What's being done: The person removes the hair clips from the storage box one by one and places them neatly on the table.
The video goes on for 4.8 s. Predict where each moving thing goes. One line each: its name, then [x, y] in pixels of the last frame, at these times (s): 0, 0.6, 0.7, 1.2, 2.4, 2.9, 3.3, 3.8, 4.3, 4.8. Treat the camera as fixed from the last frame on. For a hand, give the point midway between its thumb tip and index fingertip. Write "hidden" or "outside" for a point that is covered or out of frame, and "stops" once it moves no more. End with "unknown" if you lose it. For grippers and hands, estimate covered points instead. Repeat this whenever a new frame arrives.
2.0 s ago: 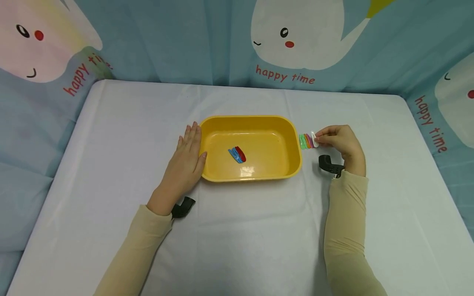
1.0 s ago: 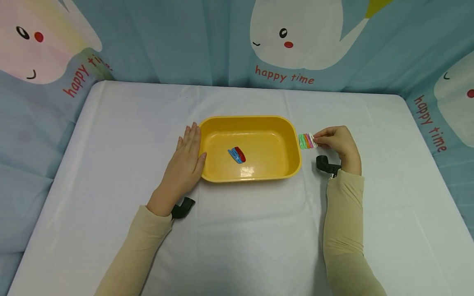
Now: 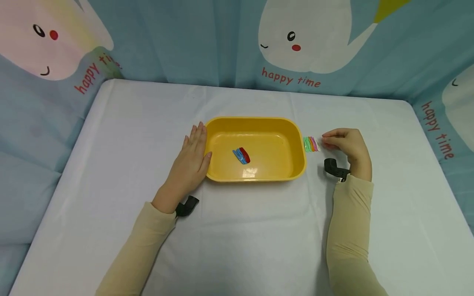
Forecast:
right hand: [320, 138] [318, 132] [317, 131] [306, 130] [249, 138] [244, 147] [242, 151] stops

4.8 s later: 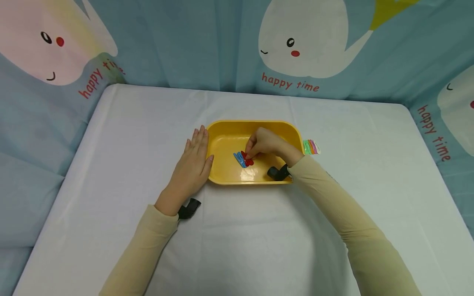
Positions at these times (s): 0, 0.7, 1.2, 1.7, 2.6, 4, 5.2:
red hair clip: [248, 158] [250, 158] [250, 157] [250, 150] [278, 142] [308, 136] [318, 139]
right hand: [242, 156] [243, 156] [243, 155] [245, 149] [276, 141] [308, 135] [317, 136]

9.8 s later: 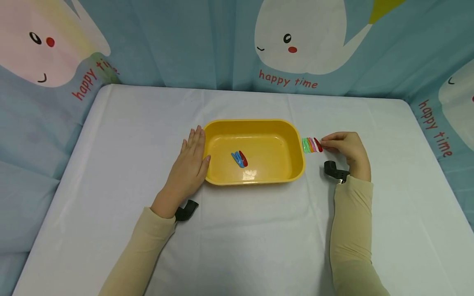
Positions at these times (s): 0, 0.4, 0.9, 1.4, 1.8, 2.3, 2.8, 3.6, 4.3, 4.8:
right hand: [318, 141] [320, 137] [320, 133] [317, 131] [314, 131] [310, 131] [295, 134] [274, 138] [258, 141] [248, 145]

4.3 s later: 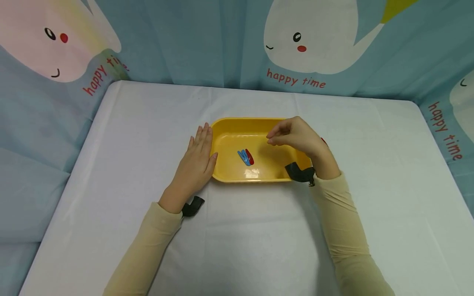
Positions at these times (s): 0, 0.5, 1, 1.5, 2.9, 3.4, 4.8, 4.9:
red hair clip: [250, 156] [250, 156] [250, 156] [250, 156] [253, 156] [252, 152] [278, 144] [280, 145]
right hand: [265, 140] [255, 143] [249, 146] [248, 151] [247, 154] [246, 150] [276, 143] [278, 144]

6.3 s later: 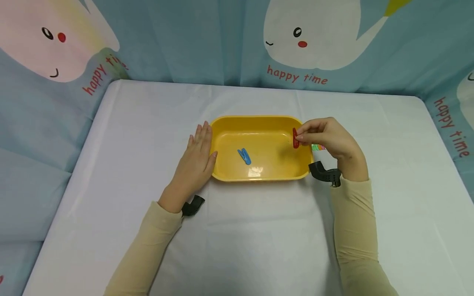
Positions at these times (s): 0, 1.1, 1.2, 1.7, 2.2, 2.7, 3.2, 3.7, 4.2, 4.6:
red hair clip: [295, 138] [306, 136] [307, 136] [313, 134] [319, 133] [323, 133] [329, 133] [332, 136] [332, 140] [331, 141]
right hand: [294, 138] [305, 134] [306, 133] [312, 132] [318, 132] [322, 131] [328, 132] [331, 134] [330, 137] [328, 138]

